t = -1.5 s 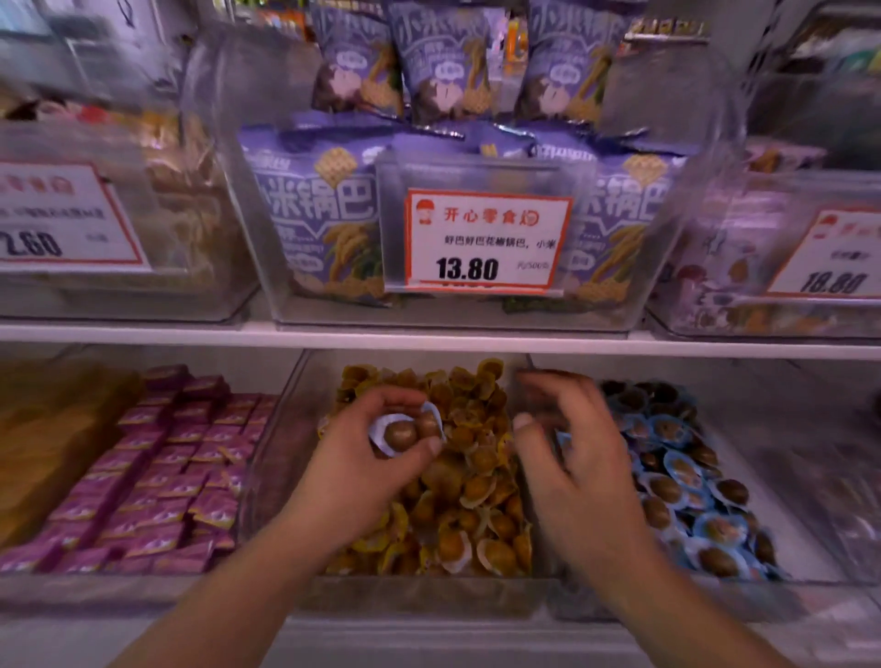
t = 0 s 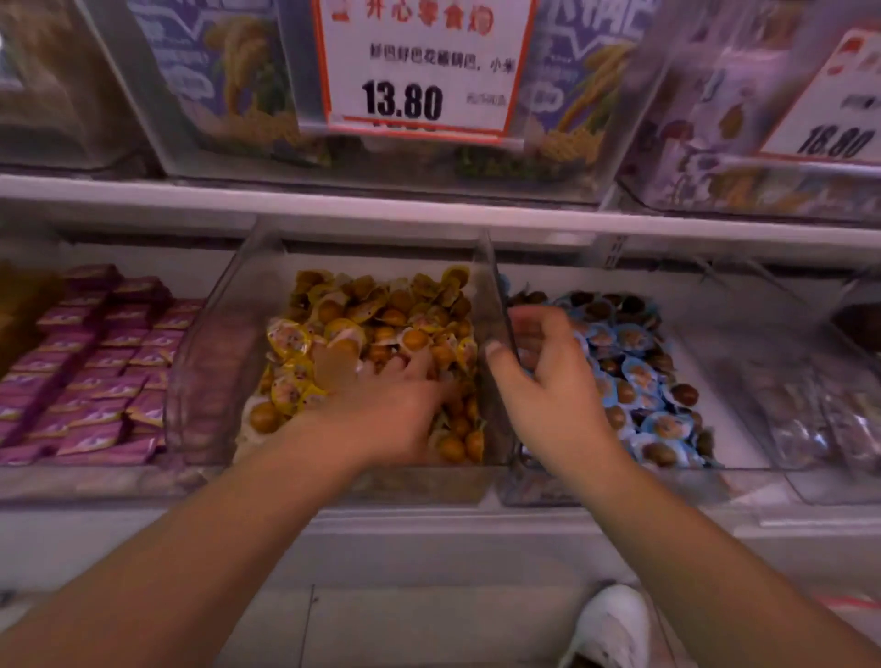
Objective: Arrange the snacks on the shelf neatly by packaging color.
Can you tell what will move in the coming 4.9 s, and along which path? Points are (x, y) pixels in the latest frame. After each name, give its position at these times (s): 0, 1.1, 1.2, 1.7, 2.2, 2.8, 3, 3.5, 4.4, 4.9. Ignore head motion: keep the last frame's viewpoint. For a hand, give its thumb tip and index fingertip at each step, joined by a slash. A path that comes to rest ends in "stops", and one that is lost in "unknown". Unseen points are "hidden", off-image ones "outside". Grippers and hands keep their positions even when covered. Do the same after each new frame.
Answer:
pile of yellow-wrapped egg snacks: (379, 355) (374, 356) (382, 359) (369, 363) (365, 361) (384, 371) (379, 366) (370, 373) (381, 379) (355, 369)
left hand: (458, 463)/(462, 395) (424, 441)/(418, 424) (412, 405)/(399, 394) (451, 351)/(440, 384) (480, 438)/(479, 347) (363, 432)/(354, 402) (462, 409)/(463, 371) (334, 387)/(341, 360) (399, 365)/(389, 344) (432, 372)/(440, 347)
right hand: (487, 339)/(504, 313) (484, 349)/(503, 301) (484, 349)/(502, 301) (442, 377)/(445, 316) (550, 335)/(541, 315) (521, 338)/(504, 334) stops

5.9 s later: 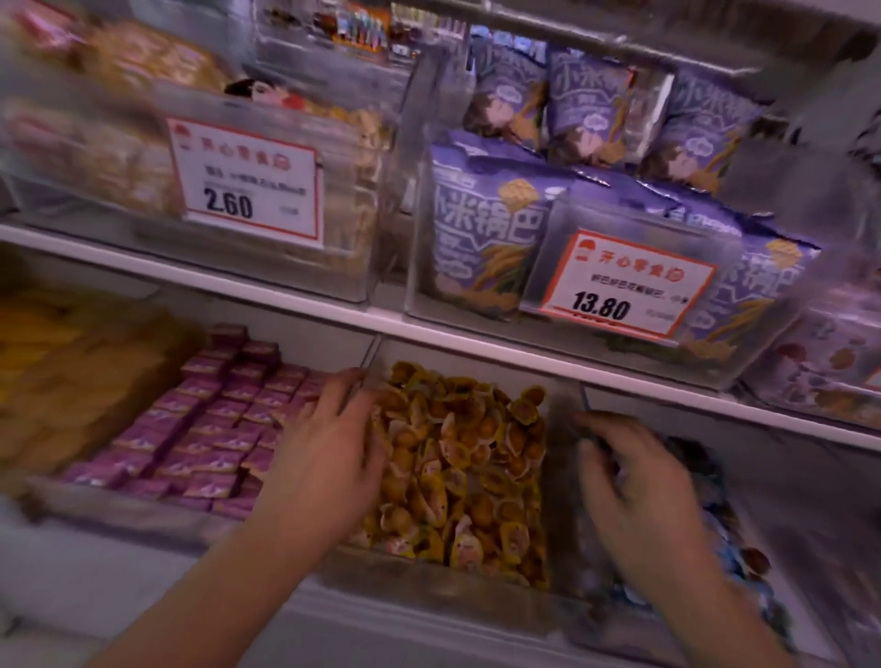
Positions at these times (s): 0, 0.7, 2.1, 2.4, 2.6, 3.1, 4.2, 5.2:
pile of yellow-wrapped egg snacks: (452, 471) (449, 477) (436, 482) (450, 475) (443, 479) (457, 483) (456, 491) (462, 478)
left hand: (376, 439)/(382, 404) (353, 450)/(390, 403) (347, 439)/(391, 395) (407, 473)/(430, 423) (467, 522)/(480, 479) (435, 494)/(433, 473) (450, 530)/(457, 500) (442, 498)/(449, 481)
right hand: (583, 442)/(569, 419) (447, 400)/(462, 415) (440, 371)/(423, 388) (449, 390)/(437, 393) (458, 415)/(440, 421) (515, 496)/(504, 500) (445, 425)/(445, 423) (645, 453)/(645, 470)

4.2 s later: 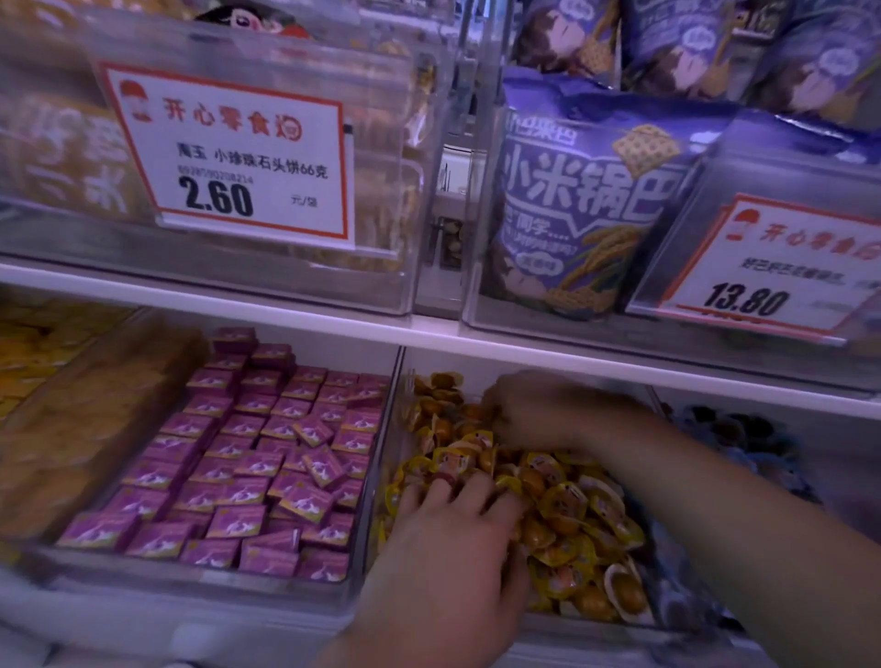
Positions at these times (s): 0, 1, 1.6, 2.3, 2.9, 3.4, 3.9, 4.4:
pile of yellow-wrapped egg snacks: (512, 503) (524, 494) (501, 484) (503, 496) (500, 487) (498, 480) (488, 475) (493, 484)
left hand: (520, 560)/(519, 518) (507, 524)/(508, 498) (399, 467)/(398, 395) (392, 469)/(401, 389) stops
right hand: (488, 424)/(485, 420) (734, 450)/(737, 471) (492, 575)/(477, 482) (488, 433)/(483, 386) (474, 438)/(456, 381) (537, 422)/(548, 409) (516, 413)/(482, 435) (534, 413)/(519, 441)

